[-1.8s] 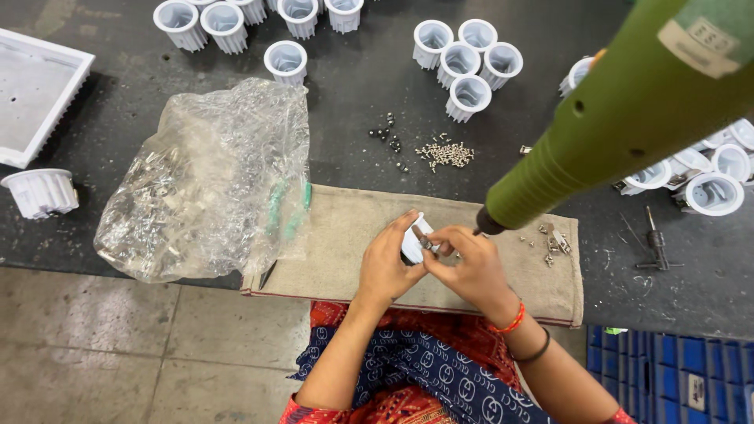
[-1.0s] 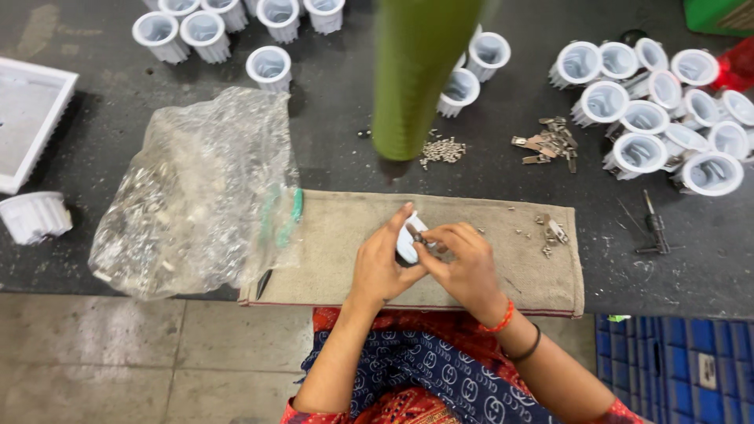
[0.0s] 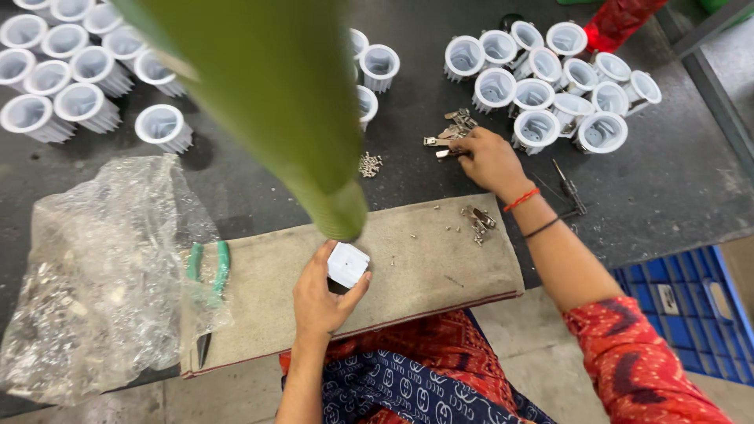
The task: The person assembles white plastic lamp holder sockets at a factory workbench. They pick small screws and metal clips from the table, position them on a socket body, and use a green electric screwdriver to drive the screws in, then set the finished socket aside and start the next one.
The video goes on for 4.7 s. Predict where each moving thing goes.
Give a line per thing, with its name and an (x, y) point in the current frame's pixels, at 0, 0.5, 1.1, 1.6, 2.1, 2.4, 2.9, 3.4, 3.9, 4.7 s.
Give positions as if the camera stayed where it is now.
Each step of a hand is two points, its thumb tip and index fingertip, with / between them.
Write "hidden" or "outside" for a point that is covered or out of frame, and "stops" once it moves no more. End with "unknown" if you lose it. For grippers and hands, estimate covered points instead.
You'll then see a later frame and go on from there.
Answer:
metal spring clip: hidden (441, 162) (394, 215) (347, 262) (347, 263) (346, 263) (345, 262) (347, 263) (413, 230) (401, 241)
left hand: (368, 274)/(332, 239) (367, 272)/(336, 235) (375, 272)/(343, 233) (373, 270)/(346, 232) (371, 271)/(345, 234) (373, 274)/(340, 230) (370, 270)/(338, 230) (368, 273)/(342, 231) (364, 294)/(316, 252) outside
right hand: (460, 156)/(452, 145) (445, 170)/(442, 162) (404, 222)/(402, 209) (365, 267)/(365, 250) (365, 269)/(365, 253) (363, 269)/(364, 256) (361, 269)/(362, 254) (360, 270)/(360, 256) (418, 236)/(421, 224) (340, 280)/(345, 239)

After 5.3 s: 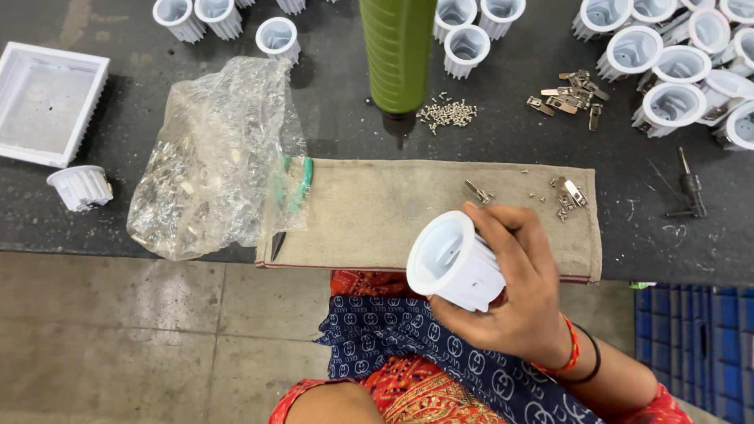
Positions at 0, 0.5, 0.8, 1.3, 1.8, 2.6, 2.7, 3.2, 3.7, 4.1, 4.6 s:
white plastic lamp socket: (456, 263) (471, 265) (475, 283) (479, 290) (452, 282) (423, 209) (424, 209) (421, 209) (420, 209) (422, 212) (567, 198)
metal spring clip: (478, 192) (478, 192) (478, 192) (478, 192) (478, 192) (488, 197) (484, 196) (425, 205) (424, 204) (468, 190) (487, 172)
right hand: (437, 289)/(471, 204) (498, 226)/(416, 239) (504, 247)/(423, 256) (498, 250)/(439, 269) (468, 250)/(424, 262) (484, 206)/(491, 194) (479, 207)/(486, 193) (433, 223)/(434, 211) (431, 223)/(435, 206) (462, 205)/(470, 184) (538, 213)/(586, 179)

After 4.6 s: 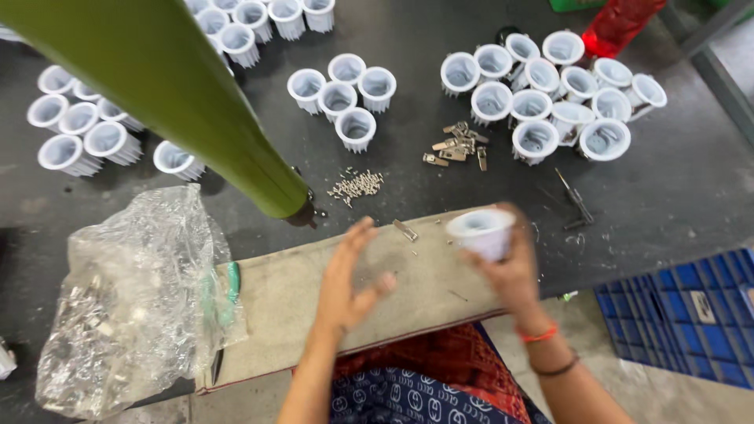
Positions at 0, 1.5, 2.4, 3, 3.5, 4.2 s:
white plastic lamp socket: (483, 233) (525, 216) stops
white plastic lamp socket: (356, 130) (355, 278) (346, 280) stops
metal spring clip: (405, 231) (420, 222) (346, 281) stops
left hand: (393, 279)/(375, 233) (383, 288)/(345, 256) (374, 293)/(344, 262) (371, 285)/(346, 250) (373, 277)/(345, 250) (375, 279)/(346, 250)
right hand: (465, 251)/(496, 210) (426, 225)/(428, 217) (363, 288)/(363, 271) (366, 284)/(366, 271) (454, 219)/(458, 216) (379, 278)/(373, 270)

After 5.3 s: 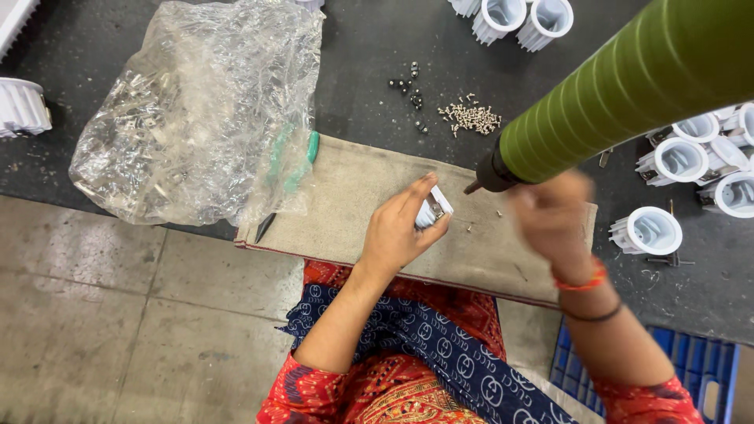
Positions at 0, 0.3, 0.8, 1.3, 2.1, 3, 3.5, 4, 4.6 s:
right hand: (516, 180)/(507, 175) (677, 130)/(654, 129) (522, 212)/(519, 204) (499, 218)/(499, 209) (525, 233)/(528, 225) (425, 101)/(436, 87) (515, 108)/(517, 97) (489, 121)/(488, 98) (446, 213)/(443, 202)

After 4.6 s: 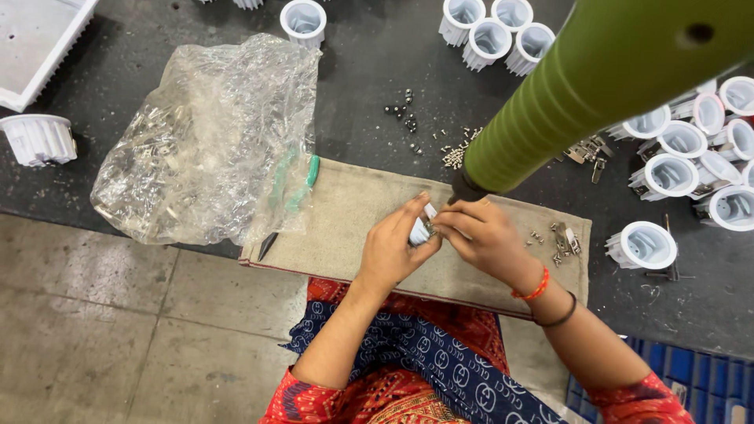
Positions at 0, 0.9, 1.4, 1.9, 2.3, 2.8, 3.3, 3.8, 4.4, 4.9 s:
green electric screwdriver: (607, 77) (607, 77) (607, 77) (707, 84) (636, 150) (614, 191) (602, 197) (595, 201) (568, 200) (611, 172)
metal spring clip: (428, 223) (432, 220) (432, 225) (432, 222) (432, 222) (432, 223) (435, 224) (437, 225) (443, 229) (408, 241)
left hand: (438, 236)/(427, 194) (442, 234)/(429, 191) (442, 231)/(427, 192) (442, 228)/(426, 191) (443, 229)/(426, 190) (444, 230)/(427, 190) (445, 231)/(428, 190) (448, 233)/(430, 192) (455, 235)/(436, 197) (427, 257)/(405, 210)
right hand: (442, 231)/(439, 219) (451, 236)/(436, 227) (534, 154)/(610, 82) (696, 114)/(733, 8) (529, 171)/(554, 147) (525, 195)/(549, 169) (521, 200)/(543, 176) (509, 195)/(536, 178) (519, 203)/(545, 184) (520, 183)/(548, 159)

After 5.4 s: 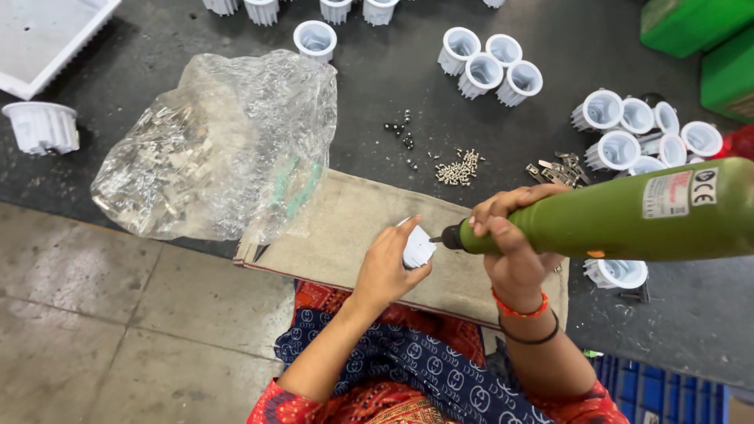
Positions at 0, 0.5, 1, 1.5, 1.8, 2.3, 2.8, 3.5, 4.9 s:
white plastic lamp socket: (417, 245) (415, 247) (412, 249) (411, 248) (409, 247) (408, 249) (402, 250) (406, 249) (410, 246)
green electric screwdriver: (613, 218) (588, 222) (578, 180) (473, 28) stops
metal spring clip: (557, 259) (557, 259) (557, 259) (557, 259) (557, 259) hidden hidden (530, 259) (418, 245)
left hand: (428, 260)/(419, 213) (428, 264)/(418, 218) (422, 262)/(411, 220) (421, 259)/(410, 219) (421, 258)/(409, 217) (420, 259)/(407, 219) (413, 263)/(400, 221) (417, 261)/(401, 218) (419, 264)/(415, 218)
right hand: (497, 222)/(528, 200) (480, 228)/(505, 209) (463, 222)/(507, 191) outside outside (558, 187)/(567, 173) (507, 156)/(530, 138) (528, 268)/(538, 262) (420, 258)/(428, 242)

